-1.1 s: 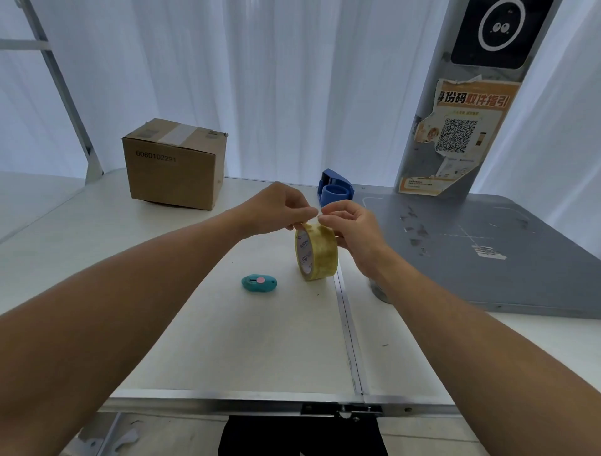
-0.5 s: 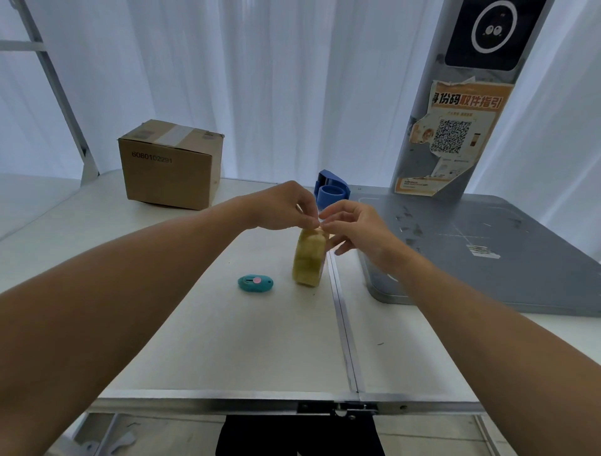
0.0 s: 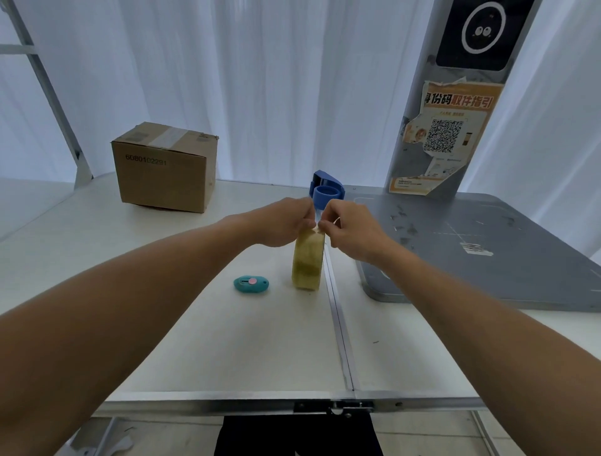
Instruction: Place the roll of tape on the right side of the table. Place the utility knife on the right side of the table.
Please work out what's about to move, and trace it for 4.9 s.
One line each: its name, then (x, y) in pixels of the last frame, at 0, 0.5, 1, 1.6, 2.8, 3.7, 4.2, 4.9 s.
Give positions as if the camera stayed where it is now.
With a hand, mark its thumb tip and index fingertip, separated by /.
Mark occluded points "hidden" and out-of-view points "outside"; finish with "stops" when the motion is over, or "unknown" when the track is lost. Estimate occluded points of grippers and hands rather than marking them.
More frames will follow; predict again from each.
roll of yellowish clear tape: (308, 260) (306, 253) (308, 251) (304, 255) (292, 231) (290, 201) stops
small teal utility knife: (252, 284) (252, 284) (252, 284) (252, 284) (252, 284) (252, 284) (252, 284) (248, 271)
left hand: (314, 220)/(309, 222) (311, 218)/(312, 211) (303, 215)/(304, 214) (305, 218)/(303, 213) (272, 215)/(272, 217) (270, 208)/(276, 196) (254, 217)/(263, 222) (234, 233)/(243, 237)
right hand: (319, 222)/(321, 223) (321, 210)/(323, 214) (316, 218)/(320, 214) (309, 223)/(313, 217) (306, 228)/(308, 231) (307, 214)/(303, 203) (281, 236)/(279, 230) (246, 273)/(236, 262)

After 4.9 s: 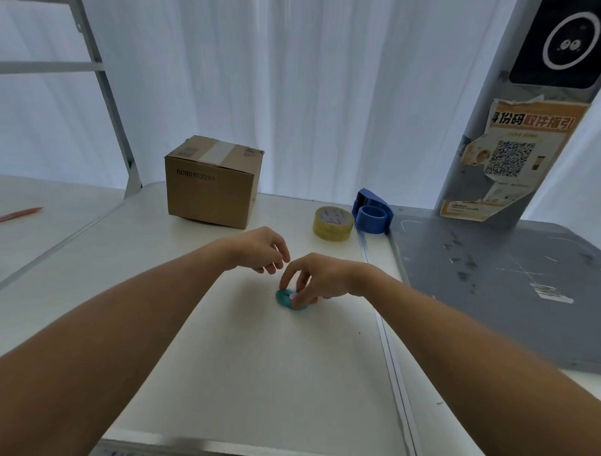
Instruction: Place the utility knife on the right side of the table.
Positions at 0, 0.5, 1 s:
small teal utility knife: (292, 299) (282, 242) (287, 226)
left hand: (279, 256)/(288, 261) (269, 238)/(276, 235) (274, 227)/(282, 217)
right hand: (291, 302)/(280, 289) (282, 244)/(284, 243) (293, 237)/(293, 225)

